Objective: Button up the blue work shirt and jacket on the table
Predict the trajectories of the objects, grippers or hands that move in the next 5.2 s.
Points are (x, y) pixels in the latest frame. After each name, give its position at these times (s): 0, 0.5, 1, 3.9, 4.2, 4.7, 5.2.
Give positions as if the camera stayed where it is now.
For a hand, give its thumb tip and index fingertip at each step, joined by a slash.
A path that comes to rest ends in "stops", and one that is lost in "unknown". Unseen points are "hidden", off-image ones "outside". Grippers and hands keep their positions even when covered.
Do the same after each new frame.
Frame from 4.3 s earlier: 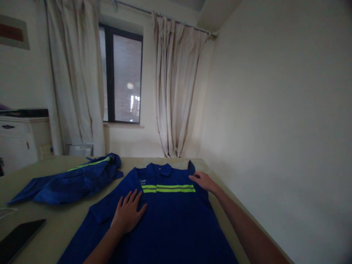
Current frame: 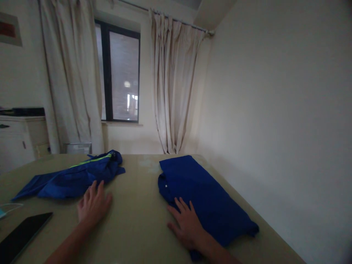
blue work shirt with wide neon stripes: (205, 199) (207, 184) (212, 186) stops
blue work shirt with thin neon stripes and chest pockets: (77, 178) (77, 181) (156, 225) (149, 206) (151, 202) (158, 238) (153, 219)
left hand: (108, 192)/(101, 183) (103, 187)/(102, 189) unknown
right hand: (169, 223)/(168, 206) (173, 202)/(175, 191) (175, 193)/(177, 183) (180, 247)/(184, 222) (168, 231)/(166, 226) (225, 204)/(220, 209) (173, 254)/(175, 222)

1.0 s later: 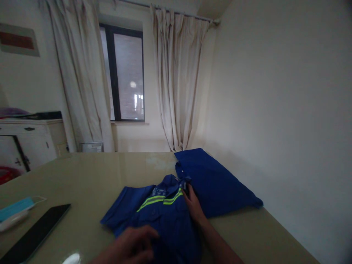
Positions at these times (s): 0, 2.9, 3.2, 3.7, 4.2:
blue work shirt with thin neon stripes and chest pockets: (162, 220) (155, 203) (157, 199) (161, 235) (159, 215)
right hand: (181, 190)/(183, 181) (186, 242)/(190, 219) (174, 226)/(173, 221) (232, 202)/(227, 207) (179, 248)/(181, 218)

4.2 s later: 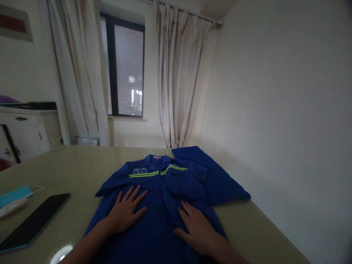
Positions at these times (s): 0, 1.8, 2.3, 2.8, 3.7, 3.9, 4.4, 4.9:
blue work shirt with thin neon stripes and chest pockets: (157, 204) hidden (156, 203) (156, 203) (155, 199) (154, 199) (153, 199) (149, 186)

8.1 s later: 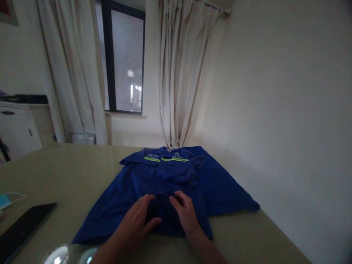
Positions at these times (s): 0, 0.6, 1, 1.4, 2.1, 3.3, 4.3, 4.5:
left hand: (155, 214)/(155, 200) (153, 213)/(160, 214) (152, 214)/(160, 212) (148, 216)/(160, 211) (159, 215)/(160, 214) (154, 215)/(158, 216) (155, 215)/(161, 213) (155, 214)/(160, 214)
right hand: (170, 196)/(171, 197) (162, 213)/(161, 210) (162, 212)/(161, 208) (161, 212)/(160, 208) (162, 208)/(164, 209) (163, 213)/(161, 213) (165, 217)/(157, 213) (166, 217)/(157, 213)

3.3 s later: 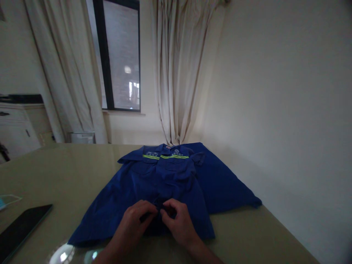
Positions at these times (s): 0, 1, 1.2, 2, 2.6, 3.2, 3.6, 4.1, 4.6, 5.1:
blue work shirt with thin neon stripes and chest pockets: (155, 186) (156, 185) (156, 185) (156, 186) (156, 186) (155, 187) (157, 194) stops
left hand: (153, 214)/(157, 215) (154, 214)/(161, 211) (154, 212)/(159, 212) (152, 213)/(159, 216) (162, 225)/(164, 225) (147, 211)/(151, 212) (156, 220)/(159, 225) (158, 214)/(163, 218) (158, 212)/(166, 209) (155, 214)/(160, 212)
right hand: (162, 211)/(161, 212) (165, 215)/(157, 212) (165, 215)/(156, 212) (159, 210)/(159, 207) (165, 211)/(165, 211) (162, 208)/(161, 210) (163, 219)/(166, 206) (168, 209)/(165, 204) (169, 213)/(163, 213) (167, 213)/(162, 211)

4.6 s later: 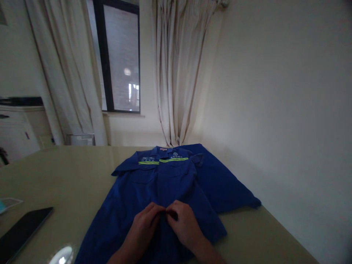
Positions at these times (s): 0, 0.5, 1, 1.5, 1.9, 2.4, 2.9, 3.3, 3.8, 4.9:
blue work shirt with thin neon stripes and chest pockets: (158, 197) (158, 196) (158, 196) (158, 196) (158, 195) (158, 196) (159, 196) (159, 195) (158, 197) (155, 203)
left hand: (158, 214)/(166, 210) (156, 216)/(161, 214) (156, 215)/(160, 214) (156, 217)/(161, 218) (155, 218)/(161, 216) (157, 217)/(161, 215) (162, 213)/(163, 212) (163, 211)/(160, 209) (163, 213)/(169, 215) (154, 203)/(156, 206)
right hand: (169, 215)/(163, 215) (168, 215)/(162, 212) (167, 213)/(164, 213) (167, 212)/(166, 215) (168, 216)/(165, 216) (169, 217)/(165, 218) (167, 212)/(162, 210) (167, 211)/(162, 210) (166, 208)/(167, 212) (162, 203)/(160, 203)

